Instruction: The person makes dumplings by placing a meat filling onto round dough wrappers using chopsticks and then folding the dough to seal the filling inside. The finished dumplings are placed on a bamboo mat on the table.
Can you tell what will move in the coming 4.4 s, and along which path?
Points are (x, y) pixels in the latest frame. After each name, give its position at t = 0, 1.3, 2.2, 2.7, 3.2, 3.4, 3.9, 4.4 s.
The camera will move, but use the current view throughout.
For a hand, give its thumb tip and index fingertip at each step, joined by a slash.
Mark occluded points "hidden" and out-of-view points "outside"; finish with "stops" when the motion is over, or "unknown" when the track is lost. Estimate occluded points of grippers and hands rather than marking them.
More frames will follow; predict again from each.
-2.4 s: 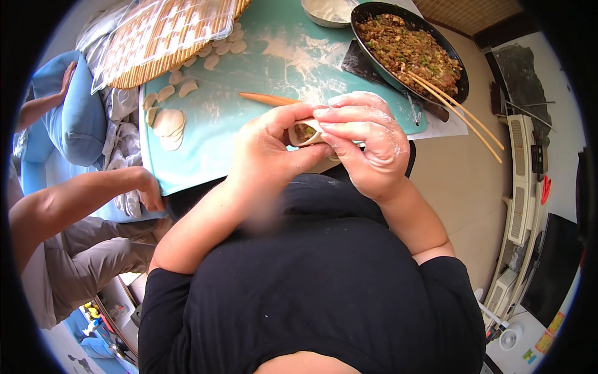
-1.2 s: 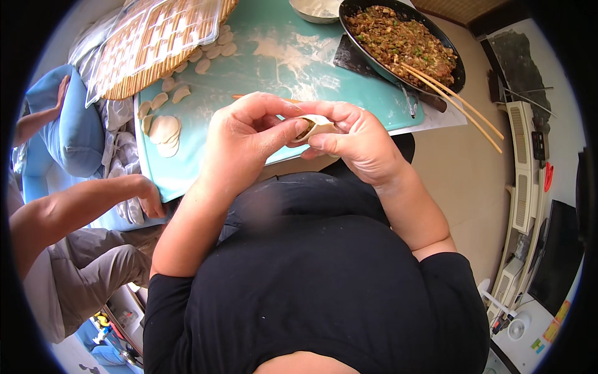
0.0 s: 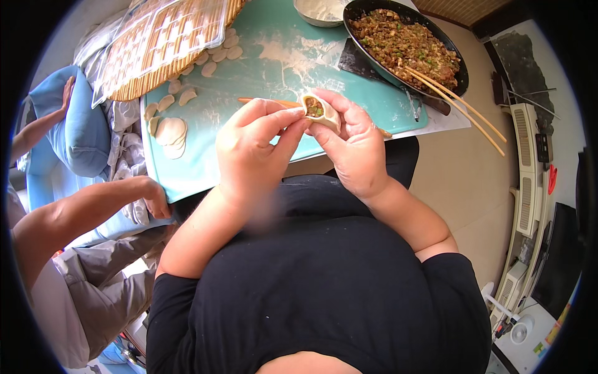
crescent-shaped dumpling: (320, 112) (317, 120) (317, 126) (318, 133) (318, 138) (320, 139) (317, 144) (309, 140)
left hand: (302, 123)/(300, 113) (304, 133)/(303, 112) (301, 130)/(303, 107) (296, 137)/(301, 127) (307, 147)/(319, 115) (304, 148)/(316, 119) (302, 144)/(310, 127) (294, 135)/(307, 110)
right hand: (312, 125)/(314, 92) (312, 128)/(298, 104) (310, 135)/(297, 105) (309, 139)/(295, 113) (313, 145)/(292, 117) (315, 147)/(292, 126) (313, 149)/(289, 132) (323, 130)/(289, 119)

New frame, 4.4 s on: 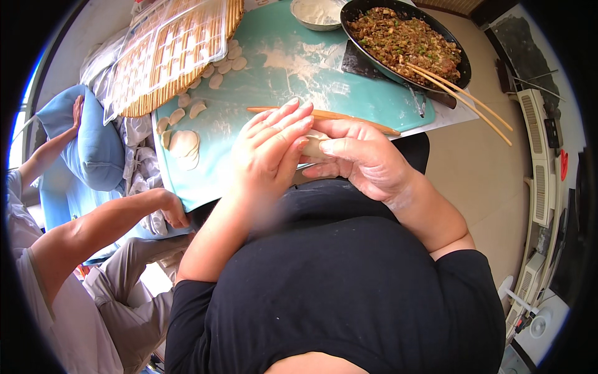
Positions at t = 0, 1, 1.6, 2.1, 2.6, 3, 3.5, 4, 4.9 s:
crescent-shaped dumpling: (315, 145) (312, 137) (303, 144) (303, 148) (290, 150) (276, 154) (244, 149) (206, 118) (207, 119)
left hand: (301, 141)/(310, 116) (291, 140)/(295, 96) (295, 137)/(297, 117) (307, 150)/(310, 132) (296, 161)/(297, 128) (295, 162)/(290, 135) (265, 150)/(258, 131) (219, 119)/(209, 111) (185, 135)/(181, 138)
right hand: (326, 134)/(294, 126) (347, 100)/(296, 114) (334, 108)/(292, 123) (329, 106)/(288, 129) (320, 111)/(288, 130) (301, 151)/(311, 148) (288, 153)/(307, 150) (319, 154)/(325, 154) (409, 125)/(406, 133)

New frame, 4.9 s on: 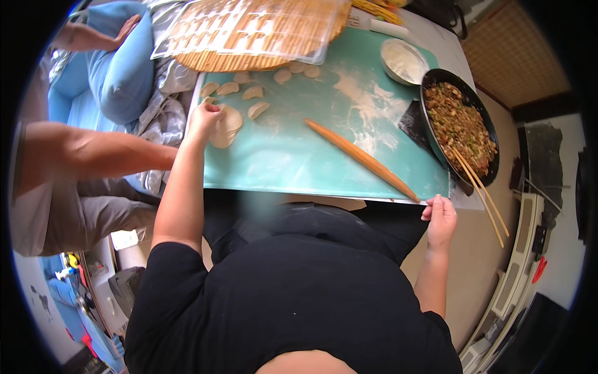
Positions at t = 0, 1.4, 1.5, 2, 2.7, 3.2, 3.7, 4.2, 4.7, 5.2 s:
round dough wrapper: (227, 119) (413, 141) (414, 140) (403, 131) (450, 114) (449, 113) (452, 123) (451, 129) (443, 134) (450, 170)
pair of wooden chopsticks: (482, 194) (487, 145) (485, 145) (481, 143) (475, 188) (514, 193) (496, 202) (510, 202) (515, 201) (499, 178)
left hand: (220, 112)/(215, 112) (403, 138)/(408, 128) (402, 135)/(409, 126) (397, 126)/(402, 119) (438, 88)/(457, 96) (431, 89)/(448, 99) (437, 97)/(455, 112) (434, 100)/(454, 118) (426, 102)/(448, 123) (443, 129)/(457, 167)
right hand: (432, 196)/(426, 202) (482, 130)/(471, 128) (479, 130)/(468, 127) (484, 136)/(474, 133) (470, 181)/(474, 172) (510, 194)/(510, 186) (493, 197)/(496, 190) (512, 208)/(508, 197) (527, 211)/(519, 201) (521, 170)/(511, 169)

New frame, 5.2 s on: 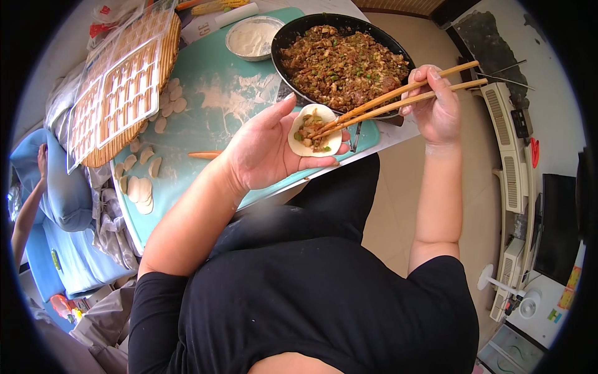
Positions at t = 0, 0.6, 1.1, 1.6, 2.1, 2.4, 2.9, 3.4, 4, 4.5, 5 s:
round dough wrapper: (315, 131) (304, 127) (304, 136) (300, 136) (292, 118) (292, 117) (293, 120) (291, 120) (284, 125) (276, 138) (278, 163)
pair of wooden chopsticks: (400, 98) (386, 105) (398, 109) (396, 96) (416, 111) (417, 110) (389, 108) (387, 108) (415, 104) (401, 128) (401, 128)
left hand: (289, 90)/(339, 116) (276, 95)/(321, 109) (275, 100)/(323, 117) (267, 101)/(319, 115) (257, 90)/(307, 95) (257, 90)/(306, 94) (261, 94)/(306, 96) (258, 95)/(303, 97) (273, 111)/(293, 104) (256, 120)/(289, 115) (253, 136)/(294, 136)
right hand: (438, 71)/(421, 77) (429, 79)/(409, 84) (440, 74)/(422, 84) (443, 77)/(425, 78) (466, 106)/(444, 101) (467, 105)/(446, 100) (442, 97)/(421, 95) (436, 94)/(415, 94) (426, 91)/(413, 90) (366, 141)/(368, 146) (310, 181)/(294, 173)

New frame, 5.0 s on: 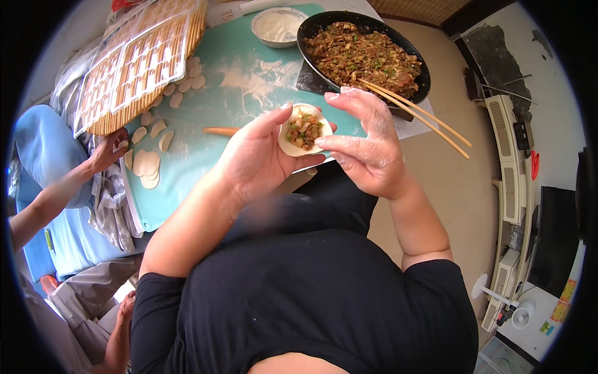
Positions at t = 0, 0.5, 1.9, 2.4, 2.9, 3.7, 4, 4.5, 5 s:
round dough wrapper: (305, 130) (310, 139) (299, 138) (294, 148) (291, 155) (292, 143) (291, 145) (291, 144) (286, 140)
left hand: (282, 104)/(321, 109) (285, 108)/(326, 116) (302, 137)/(309, 116) (307, 161)/(306, 112) (312, 169)/(308, 105) (299, 160)/(297, 119) (299, 164)/(296, 120) (297, 164)/(294, 121) (294, 162)/(288, 119)
right hand: (335, 151)/(323, 138) (316, 152)/(303, 109) (306, 147)/(311, 141) (305, 150)/(308, 132) (310, 155)/(306, 141) (336, 147)/(323, 132) (328, 151)/(317, 139) (325, 148)/(323, 141) (336, 130)/(334, 127)

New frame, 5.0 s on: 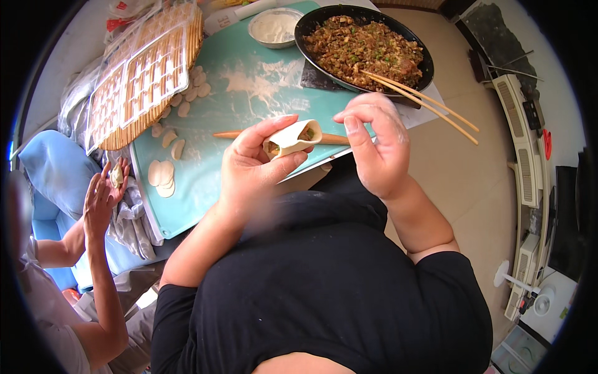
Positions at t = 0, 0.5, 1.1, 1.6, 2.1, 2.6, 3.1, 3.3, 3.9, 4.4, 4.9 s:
round dough wrapper: (292, 138) (289, 141) (290, 141) (283, 137) (285, 137) (285, 145) (288, 148) (287, 151) (288, 151) (294, 125) (294, 131)
left hand: (302, 159)/(292, 117) (301, 155)/(294, 120) (301, 156)/(291, 117) (298, 149)/(288, 116) (299, 152)/(288, 116) (304, 154)/(296, 121) (301, 159)/(293, 128) (303, 160)/(296, 131) (305, 162)/(295, 126) (279, 138)/(268, 108) (282, 128)/(279, 133)
right hand: (340, 124)/(338, 121) (311, 148)/(319, 141) (320, 136)/(315, 126) (308, 140)/(311, 130) (305, 144)/(303, 116) (309, 143)/(306, 134) (300, 153)/(293, 128) (303, 152)/(297, 135) (305, 146)/(299, 132) (304, 141)/(290, 109) (293, 145)/(291, 110)

